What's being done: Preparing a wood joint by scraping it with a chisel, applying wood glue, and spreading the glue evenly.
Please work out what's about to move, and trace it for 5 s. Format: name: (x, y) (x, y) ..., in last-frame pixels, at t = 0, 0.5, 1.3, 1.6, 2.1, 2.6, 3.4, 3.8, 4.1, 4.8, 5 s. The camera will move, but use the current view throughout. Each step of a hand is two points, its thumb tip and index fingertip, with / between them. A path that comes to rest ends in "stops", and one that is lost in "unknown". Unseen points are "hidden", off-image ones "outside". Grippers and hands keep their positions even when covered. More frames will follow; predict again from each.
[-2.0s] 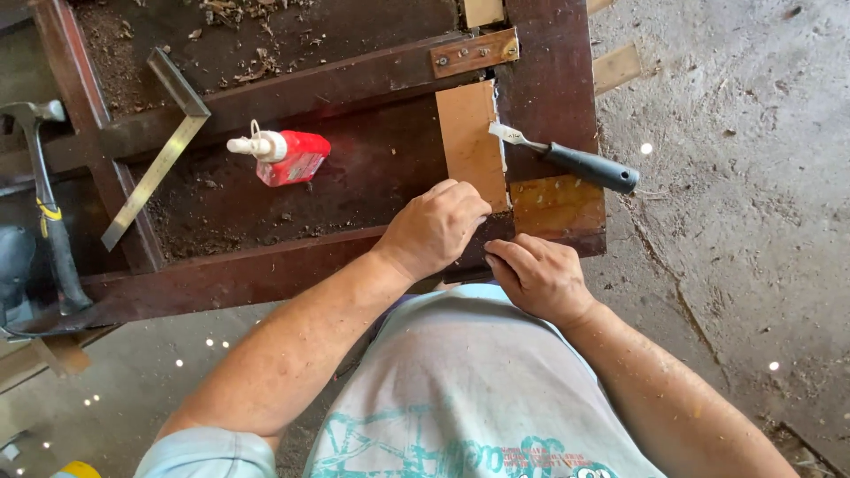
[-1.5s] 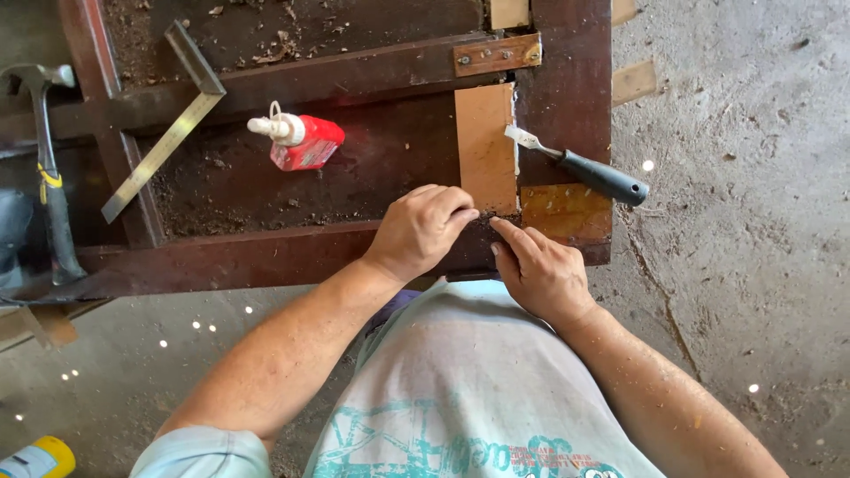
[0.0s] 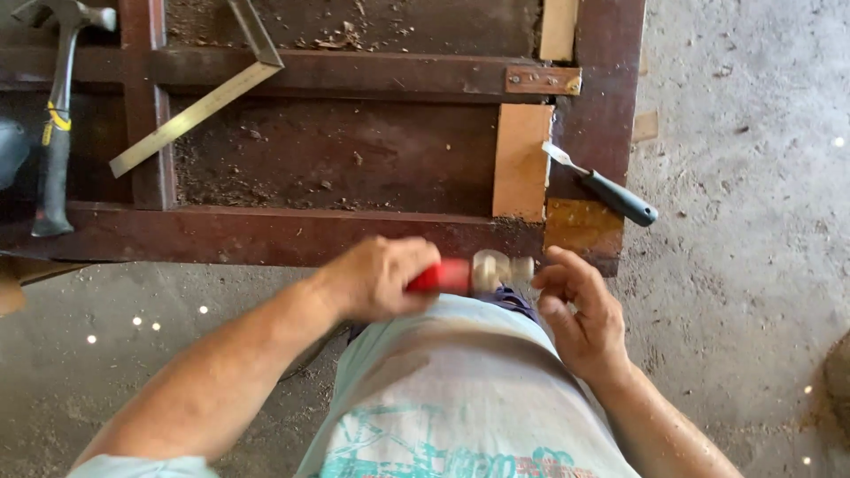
red glue bottle: (445, 276) (449, 313) (479, 291) (474, 296) (490, 289) (492, 283) (501, 289) (515, 278) (515, 271) (517, 261) (517, 262)
left hand: (430, 305)/(432, 276) (426, 334)/(424, 316) (503, 281)/(496, 285) (489, 276)/(483, 280) (497, 267)/(481, 270) (496, 262)/(499, 275) (486, 293)/(492, 236) (513, 259)/(524, 234) (515, 251)/(526, 229) (518, 240)/(528, 222) (515, 239)/(527, 221)
right hand: (546, 296)/(553, 253) (519, 320)/(519, 312) (545, 300)/(534, 309) (531, 295)/(532, 261) (542, 268)/(519, 249) (531, 267)/(515, 244) (546, 273)/(532, 242) (551, 268)/(537, 237) (550, 262)/(538, 232) (552, 251)/(533, 226) (549, 251)/(534, 224)

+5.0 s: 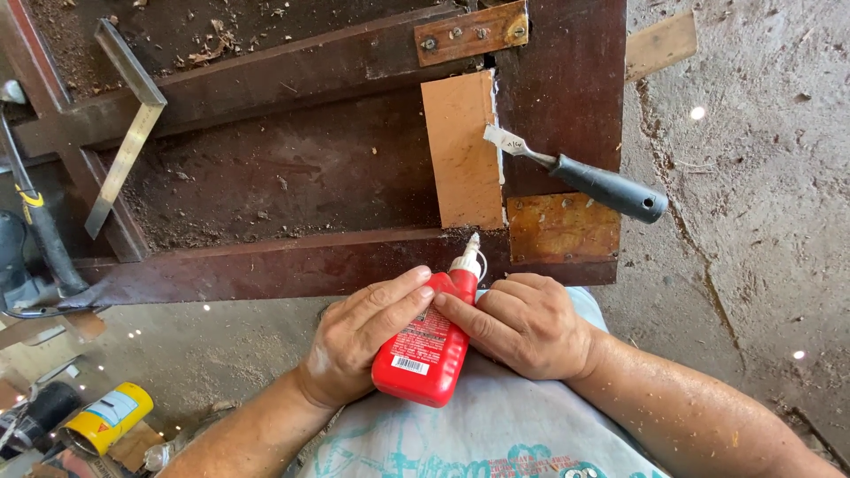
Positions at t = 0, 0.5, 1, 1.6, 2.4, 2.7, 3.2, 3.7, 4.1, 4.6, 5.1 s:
red glue bottle: (426, 335) (427, 333) (427, 334) (411, 332) (403, 338) (397, 340) (396, 338) (389, 346) (379, 354) (334, 374) (296, 417)
left hand: (410, 318)/(427, 289) (413, 318)/(425, 290) (410, 318)/(426, 291) (396, 319)/(408, 290) (386, 325)/(396, 298) (392, 331)/(394, 302) (390, 326)/(395, 297) (386, 337)/(388, 308) (349, 315)/(395, 299) (327, 391)/(341, 321) (289, 451)/(310, 382)
right hand: (461, 324)/(439, 291) (463, 320)/(437, 291) (461, 321)/(438, 295) (446, 318)/(421, 290) (434, 322)/(408, 298) (426, 335)/(399, 308) (427, 331)/(400, 304) (422, 346)/(390, 318) (401, 362)/(379, 339) (496, 348)/(488, 338) (489, 364)/(495, 363)

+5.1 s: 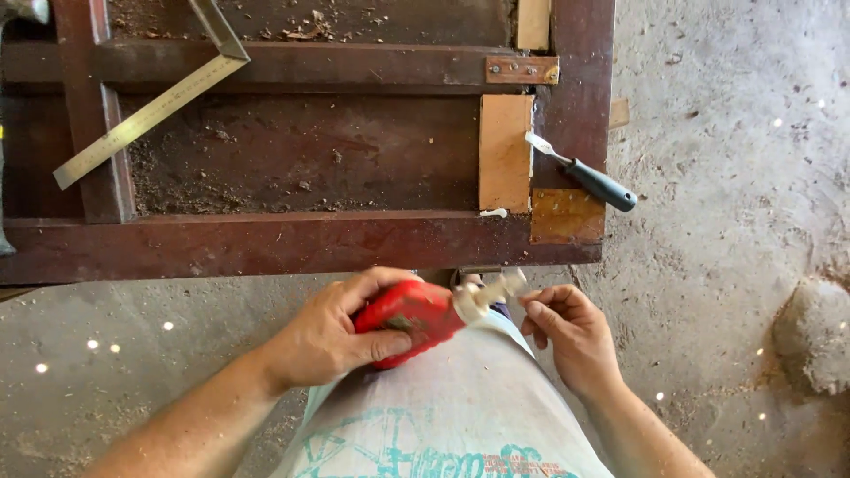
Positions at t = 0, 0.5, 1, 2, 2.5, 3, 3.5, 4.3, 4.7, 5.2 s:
red glue bottle: (412, 317) (402, 317) (394, 319) (370, 219) (281, 156) (289, 182) (267, 158) (235, 139) stops
black-handled chisel: (583, 174) (583, 174) (583, 174) (583, 174) (572, 172) (593, 213) (565, 249) (543, 264) (517, 280) (483, 283)
left hand: (411, 344)/(420, 289) (392, 346)/(401, 290) (385, 348)/(392, 292) (369, 238)/(356, 211) (287, 172)/(264, 149) (305, 182)/(277, 163) (287, 171)/(264, 178) (259, 158)/(202, 122) (419, 304)/(420, 270) (507, 264)/(504, 235)
right hand: (532, 307)/(535, 307) (531, 310)/(544, 284) (514, 309)/(507, 278) (510, 239)/(526, 192) (579, 194)/(597, 163) (611, 230)/(601, 204) (582, 280)/(576, 240) (561, 296)/(551, 253) (538, 317)/(523, 272) (605, 338)/(547, 267)

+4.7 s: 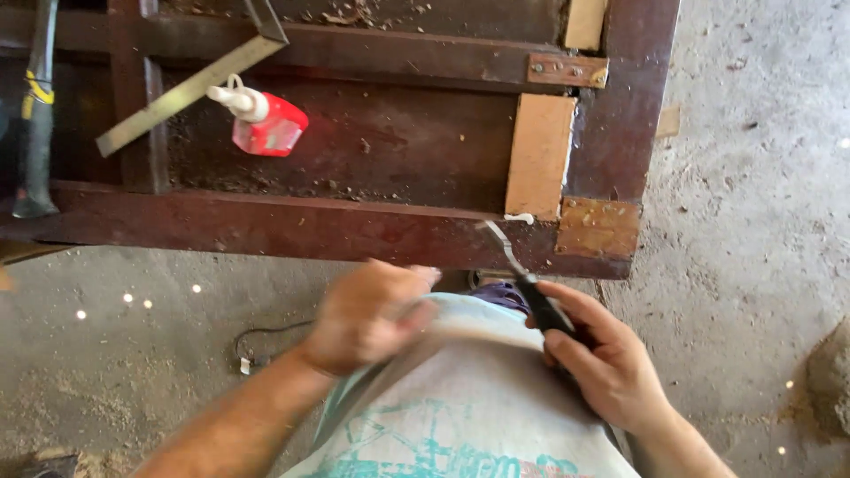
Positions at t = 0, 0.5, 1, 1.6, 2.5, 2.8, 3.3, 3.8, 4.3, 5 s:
black-handled chisel: (534, 295) (522, 296) (548, 228) (584, 217) (611, 219) (610, 220) (613, 219) (624, 221) (619, 221) (590, 223)
left hand: (430, 311)/(434, 276) (525, 283)/(524, 253) (558, 228)/(550, 217) (583, 219)/(568, 210) (602, 221)/(589, 209) (599, 219)/(586, 210) (604, 219)/(589, 209) (613, 220)/(601, 209) (610, 220)/(597, 206) (585, 221)/(571, 209)
right hand: (552, 338)/(542, 288) (619, 378)/(566, 292) (618, 274)/(610, 252) (622, 267)/(615, 253) stops

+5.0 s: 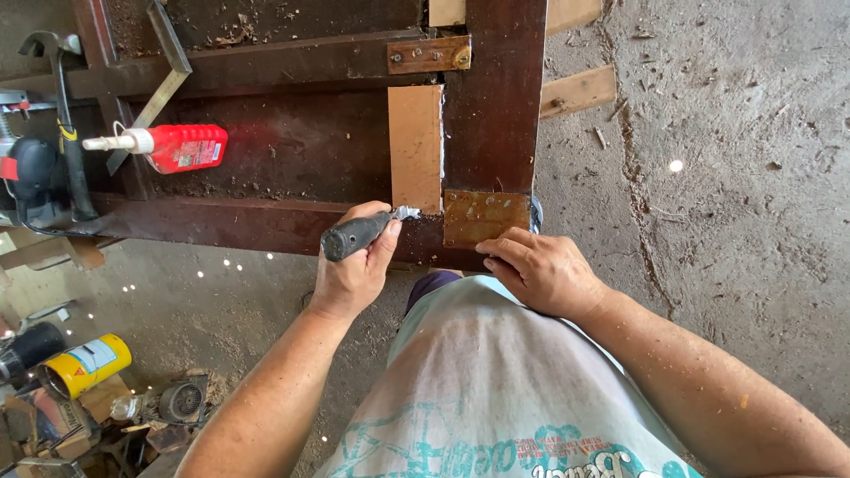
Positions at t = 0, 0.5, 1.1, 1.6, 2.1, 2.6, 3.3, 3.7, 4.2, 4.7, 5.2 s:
black-handled chisel: (363, 232) (377, 238) (353, 232) (346, 231) (357, 231) (366, 230) (382, 233) (354, 235) (357, 246) (347, 265) (346, 271)
left hand: (399, 224)/(393, 211) (415, 228)/(406, 213) (391, 224)/(385, 210) (382, 222)/(376, 211) (389, 222)/(383, 210) (401, 221)/(397, 210) (417, 224)/(413, 210) (396, 228)/(391, 211) (393, 233)/(385, 213) (377, 258)/(375, 234) (375, 261)/(373, 241)

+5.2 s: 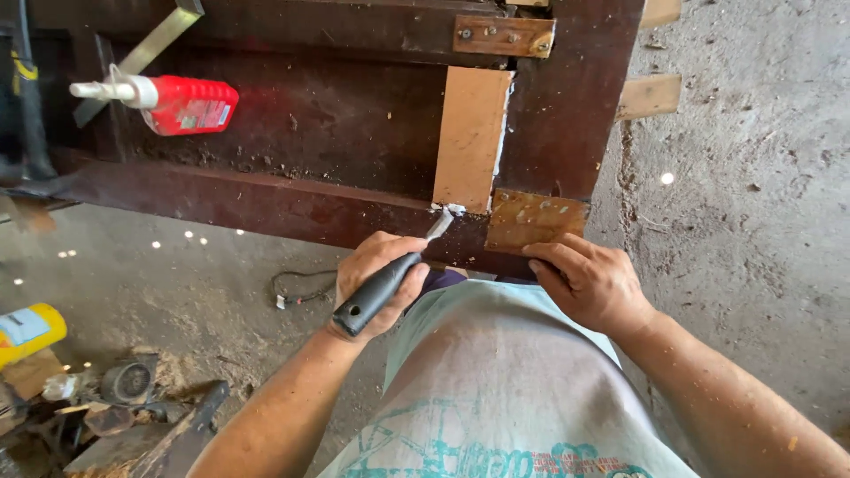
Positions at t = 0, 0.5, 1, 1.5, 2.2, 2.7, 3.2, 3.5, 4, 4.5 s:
black-handled chisel: (392, 274) (384, 259) (373, 256) (377, 259) (365, 262) (363, 266) (358, 264) (360, 265) (364, 271) (363, 288)
left hand: (427, 264)/(425, 242) (410, 250)/(413, 234) (399, 251)/(403, 234) (401, 250)/(403, 231) (390, 253)/(391, 236) (386, 255)/(387, 238) (384, 254)/(383, 235) (384, 255)/(386, 237) (388, 265)/(388, 244) (382, 298)/(380, 260)
right hand: (532, 261)/(527, 254) (522, 252)/(516, 248) (514, 248)/(512, 247) (515, 248)/(512, 250) (517, 252)/(513, 251) (516, 250)/(513, 251) (513, 250)/(511, 249) (514, 251)/(514, 250) (512, 251)/(512, 250) (463, 283)/(466, 275)

